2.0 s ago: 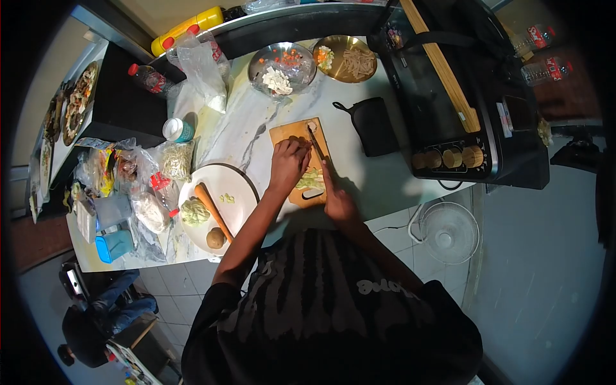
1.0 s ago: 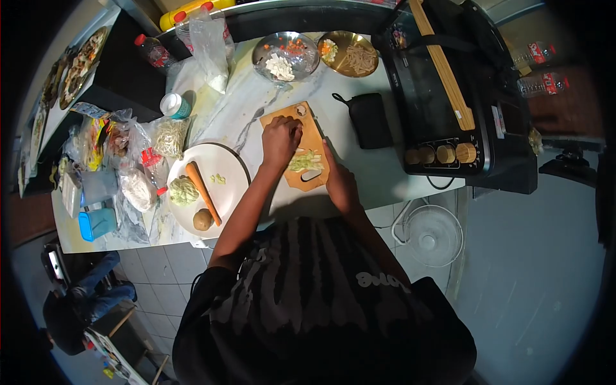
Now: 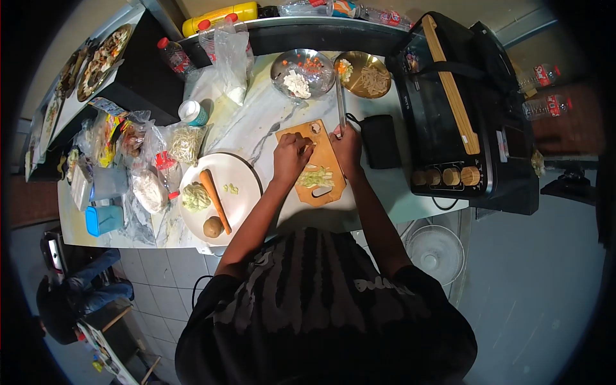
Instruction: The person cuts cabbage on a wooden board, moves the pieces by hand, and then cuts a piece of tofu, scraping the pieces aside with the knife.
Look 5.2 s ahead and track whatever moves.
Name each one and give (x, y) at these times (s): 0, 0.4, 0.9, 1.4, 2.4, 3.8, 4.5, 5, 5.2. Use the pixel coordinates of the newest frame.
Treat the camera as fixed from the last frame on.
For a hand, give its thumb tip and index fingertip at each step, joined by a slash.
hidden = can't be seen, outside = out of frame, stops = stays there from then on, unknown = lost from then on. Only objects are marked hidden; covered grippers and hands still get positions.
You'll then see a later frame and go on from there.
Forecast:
kitchen knife with black handle: (342, 114) (373, 194) (337, 164) (326, 160) (326, 156) (322, 160) (322, 156) stops
right hand: (330, 132)/(337, 131) (382, 230)/(385, 221) (346, 190)/(347, 159) (334, 192)/(331, 160) (334, 191)/(333, 159) (334, 199)/(327, 166) (336, 190)/(328, 159) stops

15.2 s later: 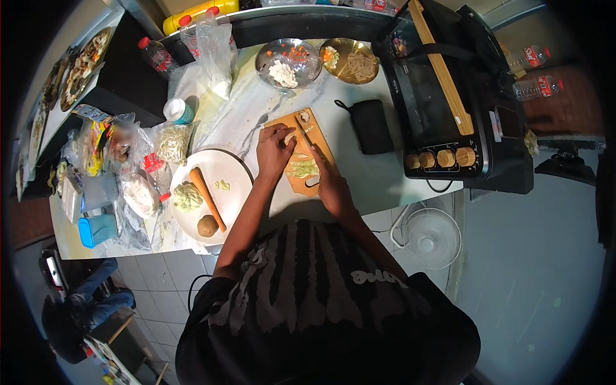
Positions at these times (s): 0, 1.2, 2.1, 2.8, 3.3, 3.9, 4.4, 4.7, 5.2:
right hand: (325, 177)/(315, 148) (320, 180)/(309, 150) (316, 166)/(305, 139) (326, 174)/(316, 145) (318, 174)/(310, 147) (319, 182)/(311, 148) (322, 180)/(310, 148) (325, 176)/(315, 144) (320, 175)/(313, 147)

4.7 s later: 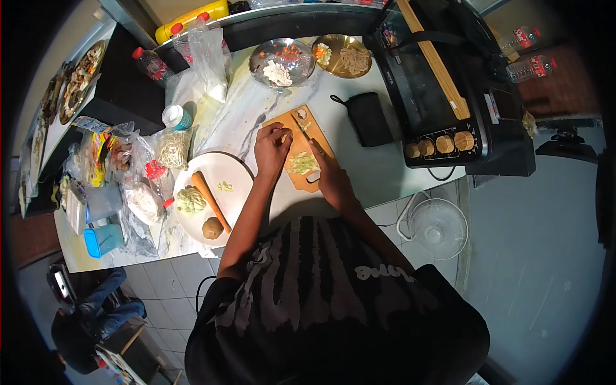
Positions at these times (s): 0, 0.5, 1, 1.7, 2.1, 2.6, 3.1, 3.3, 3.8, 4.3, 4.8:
kitchen knife with black handle: (307, 137) (305, 140) (303, 142) (300, 137) (305, 138) (315, 140) (331, 141) (329, 142) (325, 148) (323, 149) (306, 155)
pale cabbage strips: (285, 138) (287, 136) (288, 137) (289, 132) (293, 130) (297, 127) (302, 126) (303, 127) (302, 127) (301, 128) (282, 141)
left hand: (290, 133)/(289, 129) (291, 134)/(288, 128) (291, 134)/(288, 130) (292, 132)/(289, 129) (291, 131)/(287, 128) (293, 131)/(290, 126) (299, 132)/(297, 121) (298, 132)/(298, 123) (300, 131)/(300, 126) (301, 131)/(298, 126) (288, 165)/(280, 139)
right hand: (326, 171)/(313, 140) (320, 170)/(312, 142) (318, 174)/(309, 145) (320, 175)/(306, 142) (321, 168)/(308, 139) (325, 163)/(325, 139) (343, 162)/(342, 140) (340, 162)/(340, 140) (335, 162)/(333, 140) (336, 163)/(332, 142) (319, 165)/(309, 144)

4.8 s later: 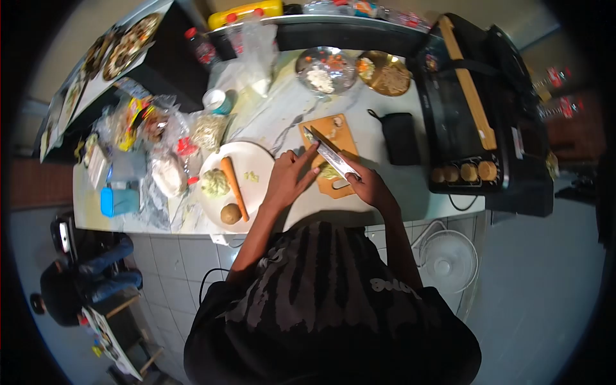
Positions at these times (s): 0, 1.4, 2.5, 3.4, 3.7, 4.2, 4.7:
kitchen knife with black handle: (336, 161) (356, 152) (341, 156) (296, 181) (298, 183) (377, 159) (376, 168)
pale cabbage strips: (316, 142) (333, 135) (321, 139) (250, 177) stops
left hand: (318, 166)/(315, 141) (328, 147)/(324, 133) (320, 146)/(315, 129) (272, 181)/(246, 165) (274, 184)/(259, 169) (316, 163)/(313, 150) (328, 162)/(331, 152)
right hand: (347, 173)/(341, 151) (367, 170)/(366, 148) (355, 173)/(351, 152) (315, 189)/(304, 173) (317, 189)/(305, 173) (371, 169)/(373, 162) (369, 179)/(377, 172)

